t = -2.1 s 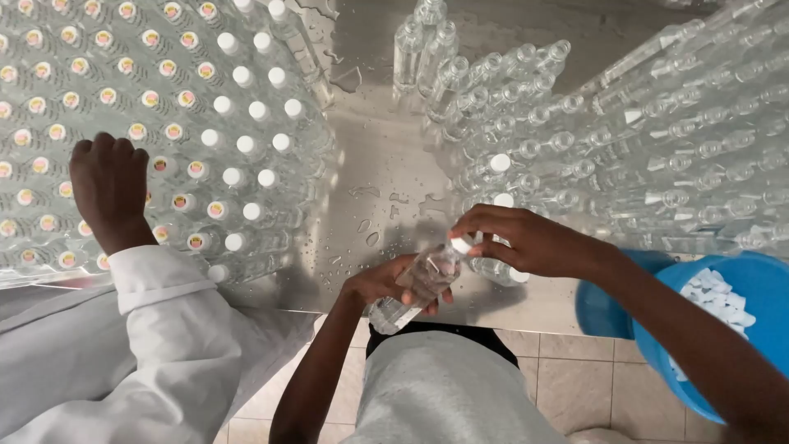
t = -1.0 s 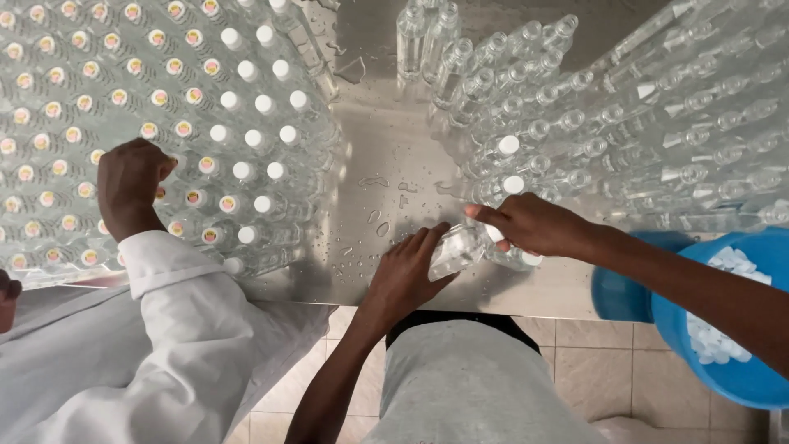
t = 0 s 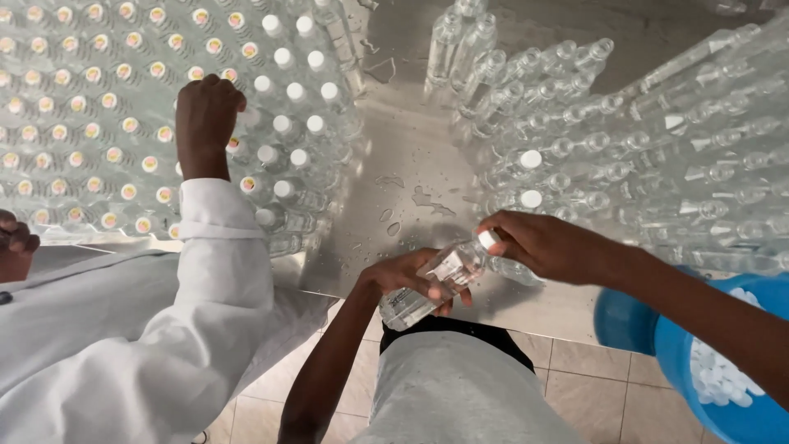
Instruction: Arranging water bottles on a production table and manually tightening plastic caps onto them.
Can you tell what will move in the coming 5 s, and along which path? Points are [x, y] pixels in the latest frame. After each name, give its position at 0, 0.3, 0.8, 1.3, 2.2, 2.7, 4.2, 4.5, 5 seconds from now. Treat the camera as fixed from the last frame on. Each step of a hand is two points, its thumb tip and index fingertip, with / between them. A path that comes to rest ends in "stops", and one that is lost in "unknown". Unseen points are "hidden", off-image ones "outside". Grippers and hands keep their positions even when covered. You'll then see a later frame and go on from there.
clear water bottle with white cap: [434, 281] [444, 317] [472, 177] [385, 57] [349, 33] stops
clear water bottle with white cap: [512, 175] [512, 175] [512, 175] [512, 175] [495, 175] [456, 214] [444, 304] [474, 257] [431, 165]
left hand: [436, 297]/[468, 280] [432, 330]/[498, 354] [468, 218]/[458, 162] [412, 69]/[371, 52] [387, 83]/[374, 75] [480, 216]/[459, 210] [421, 318]/[452, 334] [484, 278]/[464, 238] [446, 180]/[420, 144]
right hand: [492, 249]/[485, 234] [509, 327]/[517, 298] [502, 150]/[529, 195] [523, 210]/[538, 231] [494, 168]/[506, 154] [489, 164]/[503, 137] [504, 326]/[506, 281] [518, 191]/[541, 221] [464, 132]/[494, 178]

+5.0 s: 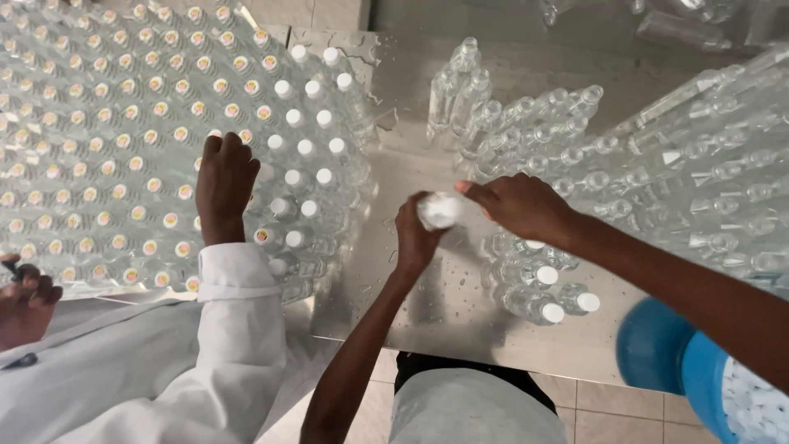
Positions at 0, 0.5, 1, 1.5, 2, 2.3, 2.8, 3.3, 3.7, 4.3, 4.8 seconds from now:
clear water bottle with white cap: [436, 212] [379, 133] [365, 137] [363, 125] stops
clear water bottle with white cap: [512, 244] [512, 244] [512, 244] [490, 248] [438, 261] [437, 270] [441, 268] [451, 274] [456, 312] [459, 295] [434, 279]
left hand: [452, 224]/[424, 191] [402, 137]/[359, 131] [376, 159]/[377, 148] [470, 260]/[467, 193] [457, 262]/[449, 262] [450, 266]/[451, 270] [454, 263]/[455, 267] [463, 291]/[463, 277] [448, 339]/[464, 316] [461, 332]/[462, 289] [439, 273]/[451, 277]
right hand: [466, 185]/[498, 226] [507, 276]/[528, 296] [551, 270]/[558, 260] [486, 250]/[499, 238] [494, 232]/[505, 212] [501, 250]/[506, 239] [496, 250]/[500, 241] [487, 248]/[482, 227] [507, 288]/[491, 277] [504, 287]/[507, 248] [507, 266]/[503, 240]

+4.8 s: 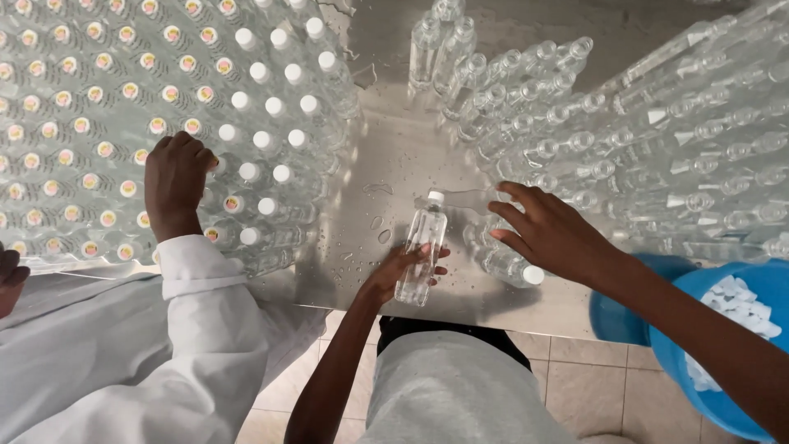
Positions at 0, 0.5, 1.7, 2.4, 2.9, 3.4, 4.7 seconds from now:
clear water bottle with white cap: [422, 249] [440, 267] [413, 181] [373, 131] [352, 87] [343, 59] [324, 53]
clear water bottle with white cap: [512, 233] [512, 233] [512, 233] [512, 233] [512, 233] [512, 233] [458, 252]
left hand: [427, 243]/[439, 247] [439, 281]/[459, 268] [432, 201]/[403, 164] [354, 149]/[385, 147] [341, 103]/[374, 85] [334, 76]/[359, 66] [469, 280]/[464, 214]
right hand: [497, 235]/[493, 208] [487, 225]/[466, 211] [474, 158]/[495, 201] [546, 264]/[547, 283] [537, 261]/[539, 284] [533, 273]/[552, 297] [456, 257]/[468, 243]

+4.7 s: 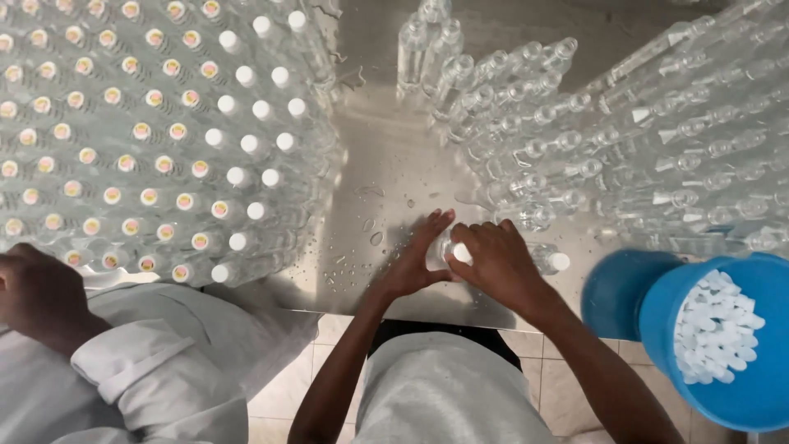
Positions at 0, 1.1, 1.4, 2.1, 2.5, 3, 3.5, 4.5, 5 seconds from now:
clear water bottle with white cap: [449, 252] [431, 251] [432, 250] [441, 294] [439, 297] [431, 345] [462, 237] [339, 96] [319, 82]
clear water bottle with white cap: [501, 263] [501, 263] [501, 263] [501, 263] [501, 263] [501, 263] [501, 263] [501, 263] [484, 267]
left hand: [460, 280]/[454, 214] [447, 241]/[437, 247] [452, 240]/[437, 249] [452, 314]/[468, 279] [444, 322]/[471, 276] [425, 349]/[474, 365] [465, 262]/[447, 221] [351, 123]/[352, 113] [390, 148]/[392, 138]
right hand: [446, 257]/[459, 243] [486, 225]/[486, 221] [482, 225]/[484, 221] [488, 266]/[490, 255] [504, 287]/[492, 247] [486, 322]/[502, 310] [494, 217]/[515, 233] [527, 277]/[537, 264] [482, 284]/[497, 272]

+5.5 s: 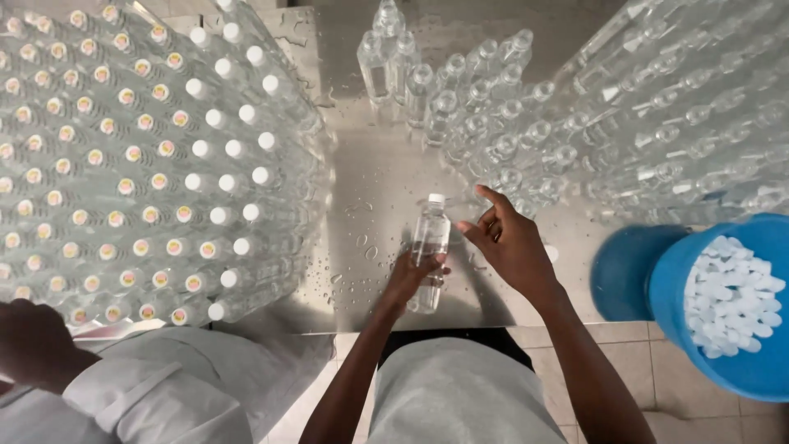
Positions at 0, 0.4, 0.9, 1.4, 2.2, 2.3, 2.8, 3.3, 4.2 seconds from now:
clear water bottle with white cap: [429, 253] [411, 256] [425, 281] [418, 347] [362, 180] [337, 160] [331, 155] [314, 109] hidden
clear water bottle with white cap: [544, 252] [544, 252] [544, 252] [544, 252] [544, 252] [544, 252] [544, 252] [544, 252] [509, 253]
left hand: [448, 255]/[437, 242] [430, 258]/[424, 250] [435, 312]/[435, 276] [405, 361]/[442, 358] [388, 196]/[353, 166] [369, 165]/[334, 148] [329, 180]/[353, 178] [315, 126]/[332, 116] [478, 284]/[475, 240]
right hand: [464, 225]/[481, 192] [465, 242]/[461, 221] [467, 253]/[457, 241] [478, 365]/[480, 324] [492, 239]/[497, 275] [495, 254]/[509, 290] [502, 292]/[513, 312] [481, 300]/[502, 320] [504, 272]/[525, 256]

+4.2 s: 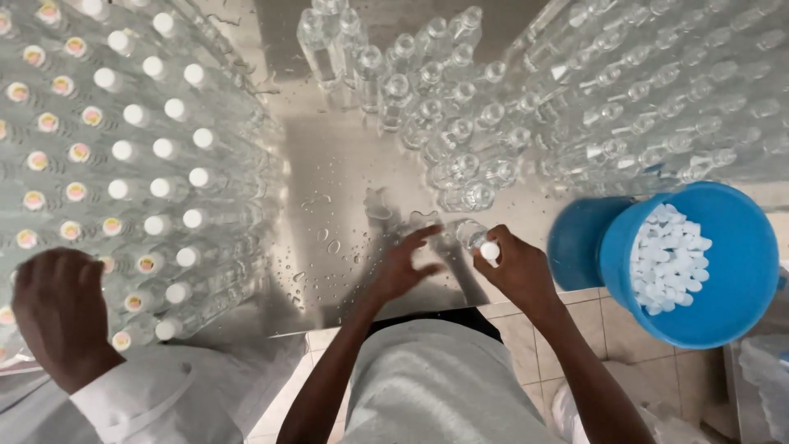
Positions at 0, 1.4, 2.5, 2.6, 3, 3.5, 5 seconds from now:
clear water bottle with white cap: [475, 239] [364, 295] [404, 290] [405, 264] [279, 136] [285, 136] hidden
bunch of uncapped clear bottles: [425, 105] [425, 105] [425, 105] [425, 105] [425, 105] [425, 105] [439, 90]
left hand: [446, 270]/[440, 226] [400, 284]/[400, 254] [406, 308]/[398, 265] [401, 285]/[395, 243] [317, 138]/[265, 125] [310, 146]/[301, 146] outside/[387, 4]
right hand: [470, 257]/[490, 239] [417, 239]/[398, 225] [422, 256]/[450, 277] [427, 235]/[452, 264] [439, 256]/[446, 291] [425, 275]/[436, 299] [512, 267]/[513, 287]

